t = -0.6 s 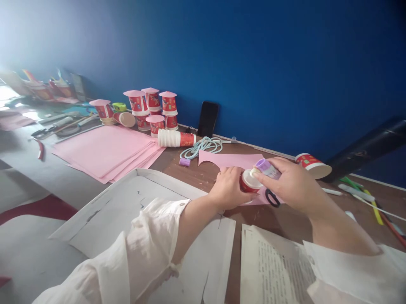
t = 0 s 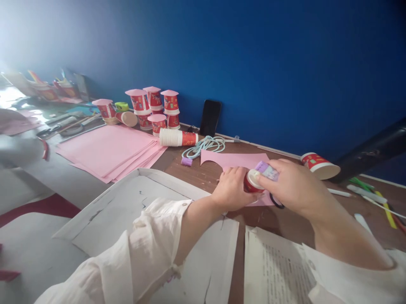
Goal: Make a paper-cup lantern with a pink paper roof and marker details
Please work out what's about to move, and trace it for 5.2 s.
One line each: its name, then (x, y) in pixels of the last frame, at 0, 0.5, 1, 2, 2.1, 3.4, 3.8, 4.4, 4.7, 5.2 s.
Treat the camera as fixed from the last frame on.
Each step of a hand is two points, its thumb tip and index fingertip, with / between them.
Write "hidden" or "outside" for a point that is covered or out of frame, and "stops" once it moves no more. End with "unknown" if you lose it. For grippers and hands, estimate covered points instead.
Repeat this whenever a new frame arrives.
purple glue stick: (267, 171) (266, 175) (260, 170) (272, 174) (266, 173) (267, 164) (270, 163) (266, 166) (263, 167) (264, 171)
right hand: (257, 174)/(266, 179) (256, 176)/(261, 183) (251, 171)/(259, 177) (260, 178)/(267, 184) (255, 175)/(263, 182) (258, 166)/(260, 163) (257, 163)/(261, 163) (253, 169)/(260, 173) (255, 168)/(261, 169) (252, 174)/(261, 180)

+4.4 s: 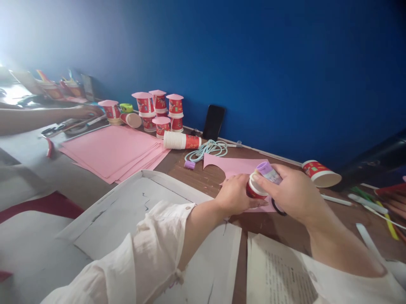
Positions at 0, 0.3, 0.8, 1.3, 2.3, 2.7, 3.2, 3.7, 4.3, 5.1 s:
red paper cup: (256, 187) (255, 188) (253, 189) (254, 189) (259, 189) (257, 189) (257, 188) (259, 189) (264, 199) (269, 187)
purple glue stick: (269, 173) (266, 173) (267, 177) (269, 179) (286, 177) (272, 180) (270, 175) (298, 163) (305, 192) (311, 201)
left hand: (269, 202)/(256, 183) (268, 202)/(255, 183) (267, 202)/(256, 186) (267, 202)/(254, 184) (270, 203)/(256, 181) (270, 202)/(255, 183) (271, 203)/(255, 184) (271, 207)/(256, 180) (285, 208)/(277, 182) (291, 218)/(293, 206)
right hand: (256, 175)/(263, 180) (258, 174)/(263, 175) (255, 180)/(264, 187) (257, 182)/(264, 188) (269, 182)/(274, 184) (259, 182)/(266, 187) (260, 175)/(265, 176) (276, 165)/(274, 166) (290, 192)/(283, 199) (341, 184)/(303, 186)

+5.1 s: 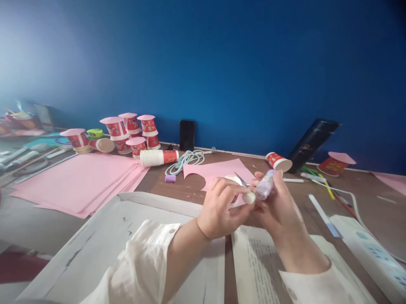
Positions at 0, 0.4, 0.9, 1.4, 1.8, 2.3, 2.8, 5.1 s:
purple glue stick: (265, 186) (254, 187) (251, 192) (253, 201) (253, 204) (254, 213) (293, 179) (291, 178)
left hand: (251, 202)/(249, 193) (250, 200)/(245, 190) (254, 201)/(245, 190) (262, 212)/(253, 195) (264, 214)/(254, 199) (268, 224)/(258, 208) (204, 167)/(199, 156) unknown
right hand: (278, 168)/(258, 175) (265, 170)/(255, 180) (260, 178)/(256, 180) (259, 187)/(254, 192) (257, 194)/(243, 201) (249, 231)/(252, 208) (285, 178)/(289, 180) (219, 160)/(219, 169)

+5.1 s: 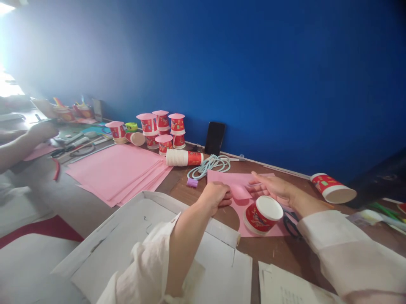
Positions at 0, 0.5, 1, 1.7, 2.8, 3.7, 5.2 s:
pink paper circle: hidden (239, 189) (244, 187) (289, 197) (272, 205) (269, 206) (267, 207)
right hand: (250, 172)/(248, 182) (250, 173)/(249, 180) (248, 181)/(248, 179) (306, 200)/(300, 191) (291, 210)/(288, 216) (283, 208)/(286, 220) (280, 209)/(283, 219)

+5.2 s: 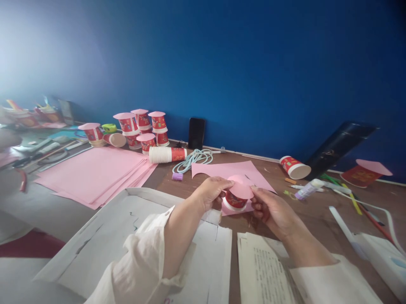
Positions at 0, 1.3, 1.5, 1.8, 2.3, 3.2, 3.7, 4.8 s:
left hand: (238, 182)/(229, 185) (230, 182)/(240, 175) (230, 183)/(240, 175) (230, 183)/(239, 176) (232, 184)/(239, 176) (240, 186)/(238, 179) (244, 191)/(236, 171) (248, 193)/(237, 167)
right hand: (250, 187)/(254, 195) (252, 185)/(243, 175) (252, 186)/(243, 175) (252, 186)/(243, 176) (253, 189)/(243, 176) (251, 190)/(244, 177) (246, 193)/(245, 178) (258, 187)/(256, 174)

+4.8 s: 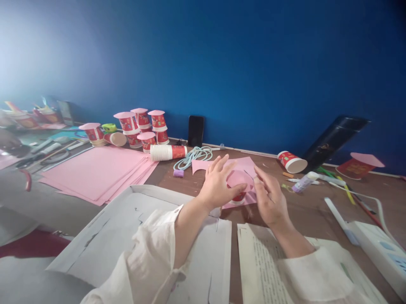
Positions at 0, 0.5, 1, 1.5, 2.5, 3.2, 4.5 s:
left hand: (247, 186)/(236, 162) (245, 185)/(243, 172) (244, 184)/(241, 171) (244, 184)/(241, 171) (232, 181)/(237, 172) (233, 182)/(238, 177) (236, 174)/(239, 172)
right hand: (256, 180)/(254, 168) (249, 183)/(245, 172) (248, 179)/(241, 171) (249, 180)/(242, 171) (246, 187)/(244, 174) (243, 188)/(244, 173) (246, 188)/(246, 176)

